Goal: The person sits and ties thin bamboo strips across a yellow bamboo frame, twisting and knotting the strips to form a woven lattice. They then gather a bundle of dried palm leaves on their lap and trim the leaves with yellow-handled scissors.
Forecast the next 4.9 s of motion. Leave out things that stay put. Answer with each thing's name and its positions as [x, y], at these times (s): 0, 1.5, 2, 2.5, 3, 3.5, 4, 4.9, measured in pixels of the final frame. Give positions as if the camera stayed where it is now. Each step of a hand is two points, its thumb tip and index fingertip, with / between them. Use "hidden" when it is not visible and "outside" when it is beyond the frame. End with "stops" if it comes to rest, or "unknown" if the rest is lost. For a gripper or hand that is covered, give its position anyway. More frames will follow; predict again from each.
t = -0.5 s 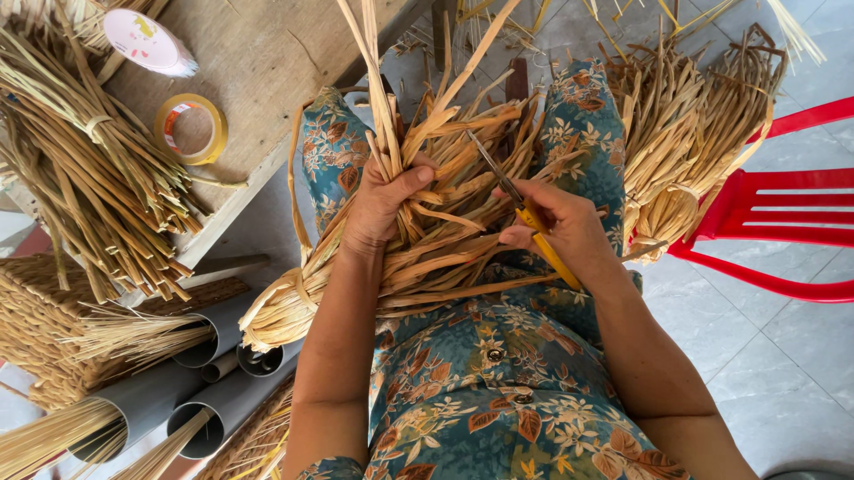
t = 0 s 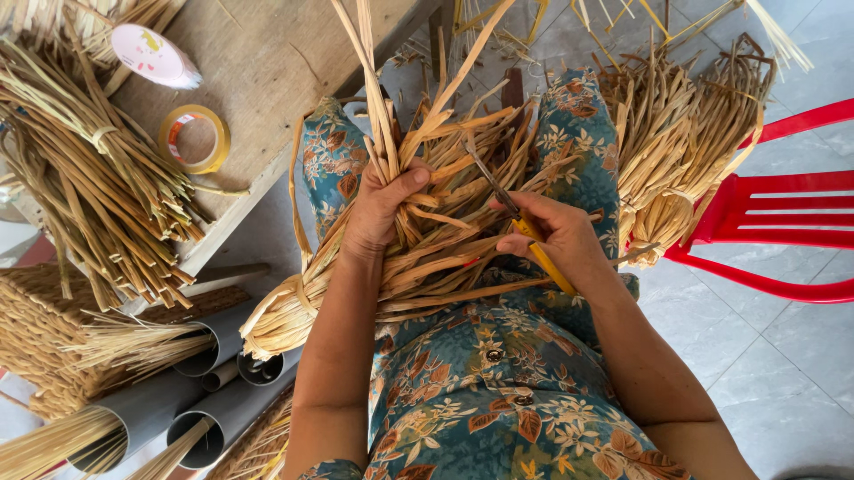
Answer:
yellow-handled scissors: [522, 224] [584, 123] [597, 203] [628, 222] [510, 225] [580, 170] [610, 191] [508, 212]
left hand: [424, 175]/[425, 167] [435, 196]/[424, 153] [373, 182]/[373, 167] [351, 185]/[345, 144] [382, 216]/[399, 139] [432, 141]/[436, 122] [447, 159]/[413, 138] [428, 126]/[428, 109]
right hand: [498, 244]/[498, 204] [562, 139]/[555, 117] [570, 222]/[579, 169] [586, 248]/[597, 193] [489, 235]/[504, 218] [549, 176]/[575, 139] [580, 205]/[601, 171] [490, 234]/[503, 197]

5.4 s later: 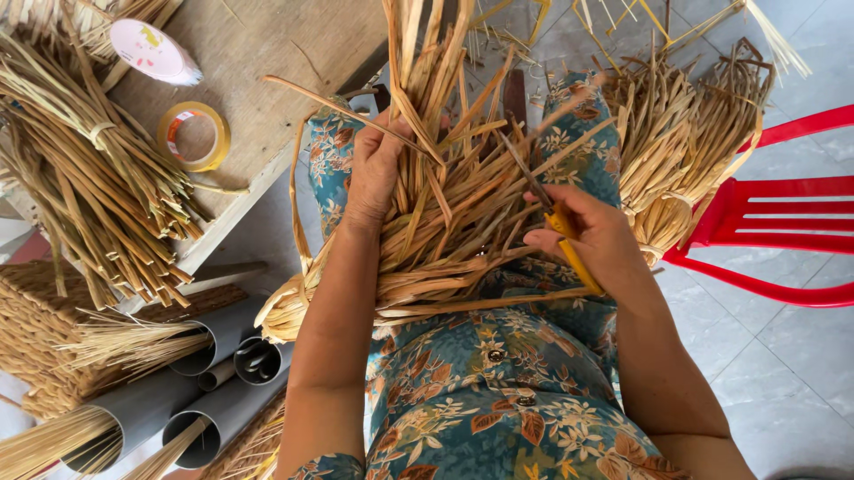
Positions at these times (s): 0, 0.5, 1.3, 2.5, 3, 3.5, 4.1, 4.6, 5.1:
yellow-handled scissors: [554, 216] [518, 177] [547, 168] [527, 195] [546, 170] [576, 98] [645, 109] [524, 161] [544, 170]
left hand: [407, 119]/[428, 110] [436, 132]/[445, 131] [418, 119]/[434, 131] [431, 132]/[426, 105] [454, 137]/[449, 106] [457, 143]/[454, 106] [448, 135]/[444, 99] [452, 147]/[451, 106] [448, 138]/[442, 99]
right hand: [524, 241]/[533, 195] [484, 203]/[518, 142] [512, 185]/[528, 146] [493, 215]/[520, 162] [504, 197]/[544, 123] [524, 158]/[572, 36] [583, 136]/[613, 94] [490, 197]/[529, 129] [510, 192]/[541, 152]

